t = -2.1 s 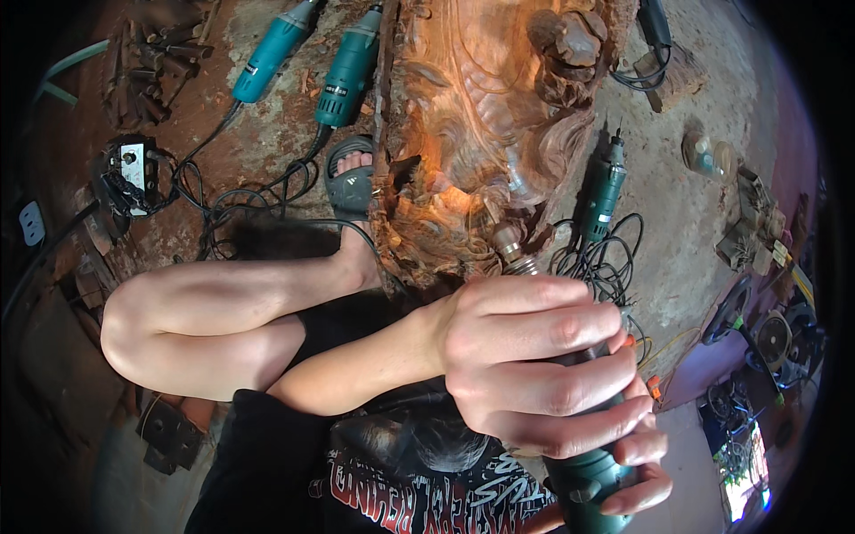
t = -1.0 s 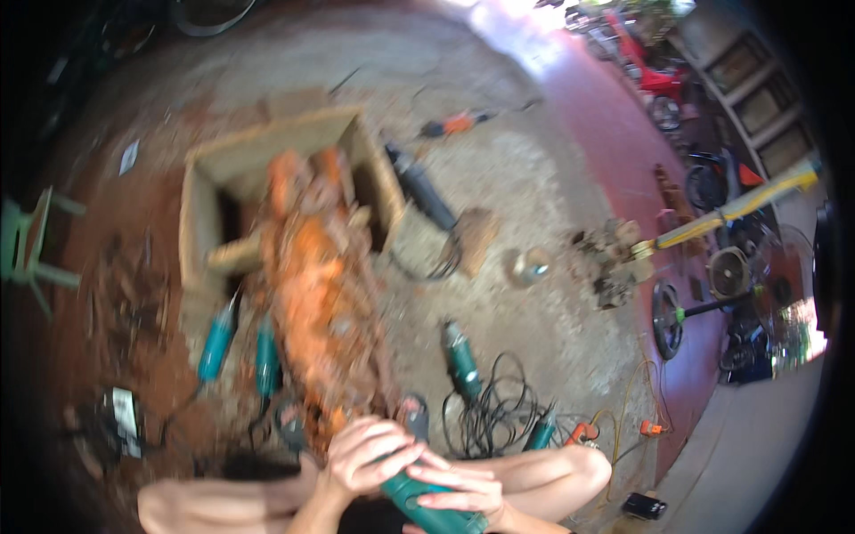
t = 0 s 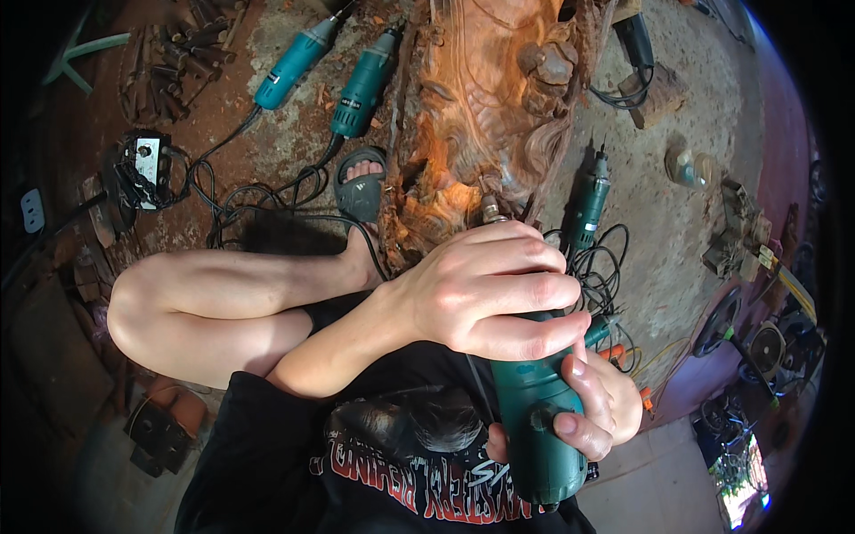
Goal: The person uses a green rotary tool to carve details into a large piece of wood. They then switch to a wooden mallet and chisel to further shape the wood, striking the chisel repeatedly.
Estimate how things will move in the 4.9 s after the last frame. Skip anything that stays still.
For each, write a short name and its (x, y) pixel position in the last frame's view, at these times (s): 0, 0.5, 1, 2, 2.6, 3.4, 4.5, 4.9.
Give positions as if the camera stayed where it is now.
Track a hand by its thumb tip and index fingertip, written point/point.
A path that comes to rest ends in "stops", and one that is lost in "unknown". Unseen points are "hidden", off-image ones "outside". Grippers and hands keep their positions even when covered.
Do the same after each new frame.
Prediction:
green rotary tool: (532, 371) (533, 373) (537, 372) (575, 353) (576, 342) (598, 328) (603, 329) (560, 368)
left hand: (562, 323)/(582, 320) (562, 322)/(583, 322) (562, 322)/(587, 317) (596, 308)/(614, 328) (591, 281)/(612, 311) (608, 284)/(634, 294) (610, 275)/(630, 302) (597, 336)/(615, 342)
right hand: (500, 437)/(565, 410) (500, 430)/(576, 406) (500, 421)/(577, 406) (553, 482)/(614, 437) (564, 472)/(609, 420) (599, 458)/(646, 417) (590, 479)/(651, 433) (527, 479)/(588, 473)

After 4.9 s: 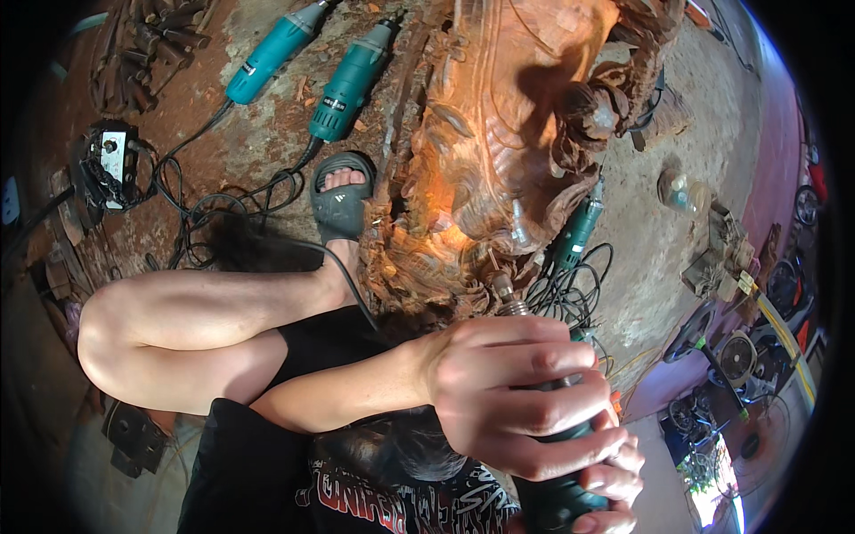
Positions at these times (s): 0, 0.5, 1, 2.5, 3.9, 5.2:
green rotary tool: (550, 434) (546, 426) (549, 434) (589, 379) (619, 354) (625, 355)
left hand: (589, 404)/(609, 431) (577, 402)/(609, 401) (582, 408)/(598, 425) (594, 349)/(626, 360) (626, 328)/(656, 350) (627, 324)/(659, 340)
right hand: (512, 519)/(570, 528) (488, 512)/outside (492, 497)/(565, 523) (582, 477)/(624, 450) (610, 473)/(668, 424) (626, 467)/(684, 421)

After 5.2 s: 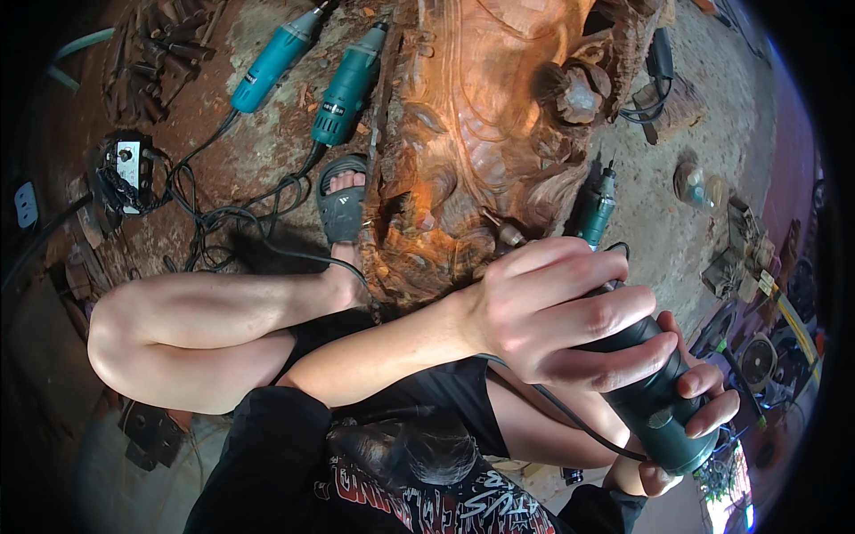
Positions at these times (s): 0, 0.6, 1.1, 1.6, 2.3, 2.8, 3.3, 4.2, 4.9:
green rotary tool: (625, 363) (624, 359) (623, 355) (626, 355) (623, 373) (615, 372) (583, 375) (594, 426) (545, 527)
large carved wooden sculpture: (497, 107) (497, 107) (497, 107) (497, 107) (497, 107) (497, 107) (497, 107) (497, 107) (540, 128)
left hand: (627, 330)/(660, 349) (629, 329)/(660, 356) (631, 320)/(664, 338) (632, 317)/(657, 325) (630, 329)/(660, 350) (620, 340)/(651, 355) (588, 314)/(622, 357) (609, 425)/(624, 430) (568, 510)/outside
right hand: (622, 484)/(687, 439) (625, 486)/(681, 446) (611, 491)/(681, 441) (612, 504)/(683, 442) (607, 493)/(667, 449) (607, 477)/(659, 445) (590, 471)/(619, 434) (576, 445)/(630, 400) (532, 283)/(557, 266)

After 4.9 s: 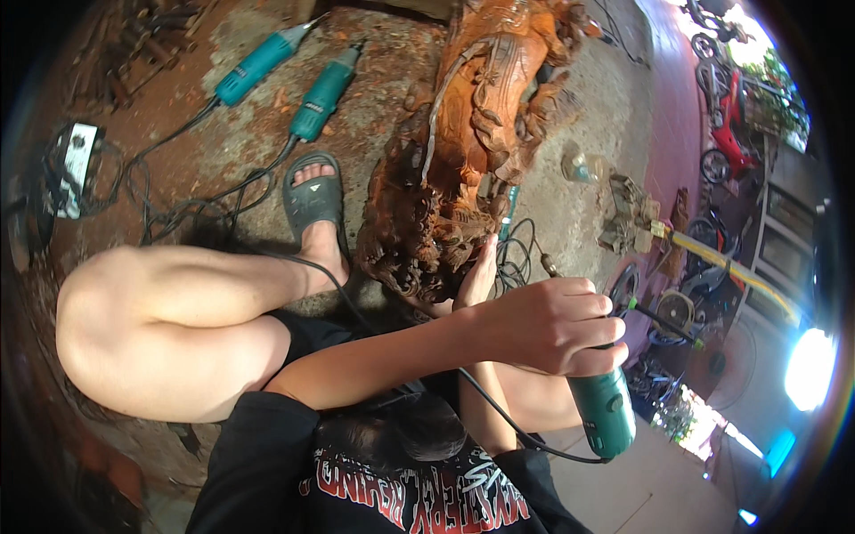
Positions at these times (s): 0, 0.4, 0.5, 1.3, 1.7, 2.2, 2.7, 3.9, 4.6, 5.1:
green rotary tool: (590, 367) (545, 343) (538, 339) (540, 293) (543, 288) (540, 287) (541, 291) (495, 339) (476, 317) (227, 11)
large carved wooden sculpture: (474, 127) (468, 123) (468, 123) (468, 123) (468, 123) (468, 123) (468, 123) (463, 100) stops
left hand: (596, 348)/(617, 348) (574, 316)/(592, 313) (567, 305)/(585, 303) (557, 258)/(577, 254) (558, 252)/(579, 247) (554, 251)/(576, 247) (554, 254)/(576, 250) (513, 291)/(543, 292) (500, 282)/(523, 274) outside/(242, 1)
right hand: (474, 245)/(485, 237) (518, 308)/(545, 270) (537, 350)/(571, 293) (563, 357)/(581, 303) (568, 346)/(588, 294) (563, 361)/(585, 296) (561, 357)/(586, 296) (528, 340)/(516, 312) (547, 386)/(542, 318) (519, 295)/(522, 260)

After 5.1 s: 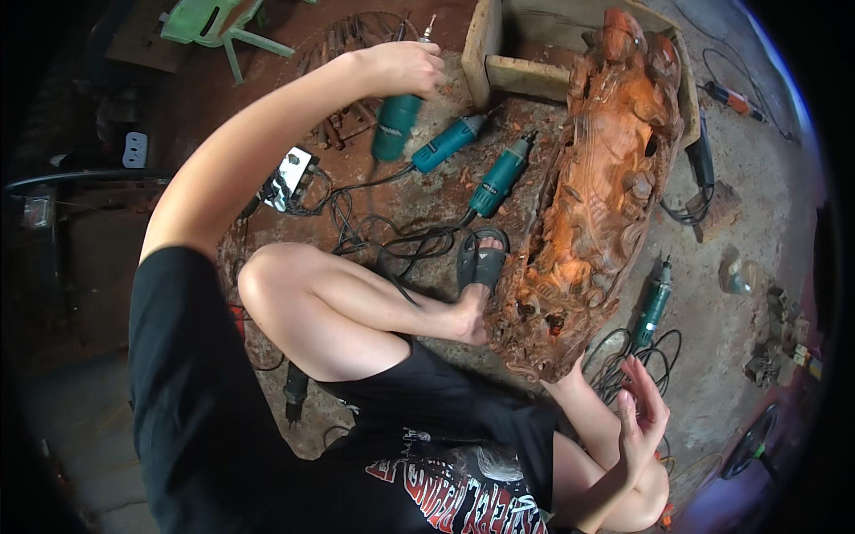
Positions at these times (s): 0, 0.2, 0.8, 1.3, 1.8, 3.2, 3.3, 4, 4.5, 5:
green rotary tool: (401, 107) (389, 108) (431, 115) stops
wooden-handled chisel: hidden hidden hidden (347, 48) (488, 91) (577, 154) (585, 167) (634, 151) (604, 157) (567, 165)
wooden club mallet: hidden hidden hidden hidden hidden (650, 443) (661, 440) (800, 190) hidden (793, 241)
left hand: (408, 90)/(417, 96) (406, 86)/(409, 90) (391, 99)/(399, 86) (353, 53)/(348, 50) (471, 13)/(487, 27) (564, 63)/(566, 82) (582, 72)/(583, 92) (663, 129)/(648, 139) (629, 137)/(610, 157) (578, 155)/(551, 181)
right hand: (621, 396)/(636, 362) (680, 451)/(698, 428) (574, 336)/(582, 309) (541, 388)/(550, 352) (617, 459)/(640, 431) (582, 437)/(595, 427) (597, 435)/(612, 424) (770, 227)/(787, 180) (756, 258)/(773, 180) (604, 374)/(618, 303)

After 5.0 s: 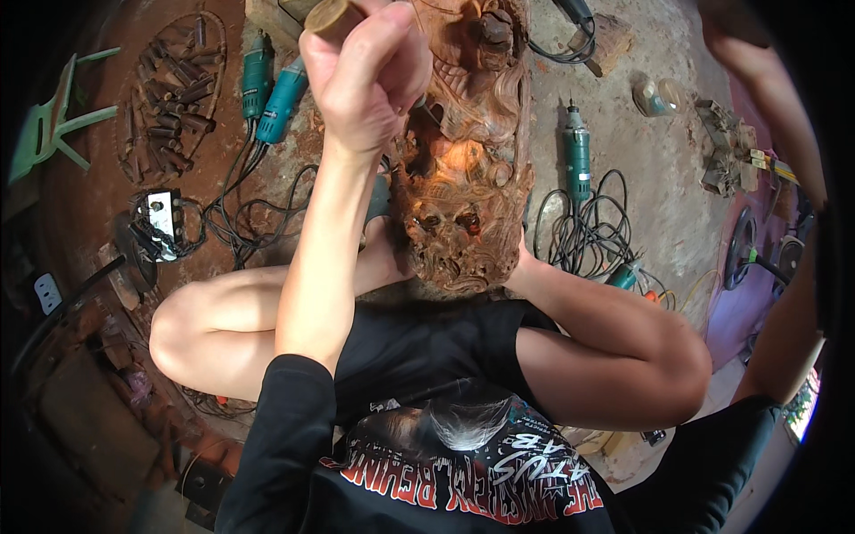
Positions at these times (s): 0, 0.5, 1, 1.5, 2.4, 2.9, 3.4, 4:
wooden-handled chisel: (367, 40) (326, 51) (344, 65) (388, 119) (577, 100) (553, 76) (549, 102) (555, 113)
wooden club mallet: hidden outside outside outside (772, 173) (750, 110) (787, 135) (782, 161)
left hand: (373, 21)/(358, 69) outside/(310, 54) (338, 13)/(326, 74) (355, 38)/(358, 72) (647, 95)/(630, 86) (620, 58)/(595, 53) (616, 86)/(594, 81) (627, 116)/(603, 98)
right hand: (549, 260)/(519, 168) (549, 267)/(520, 180) (578, 193)/(544, 84) (635, 24)/outside (739, 184)/(762, 158) (747, 154)/(751, 74) (754, 155)/(782, 112) (735, 190)/(769, 137)

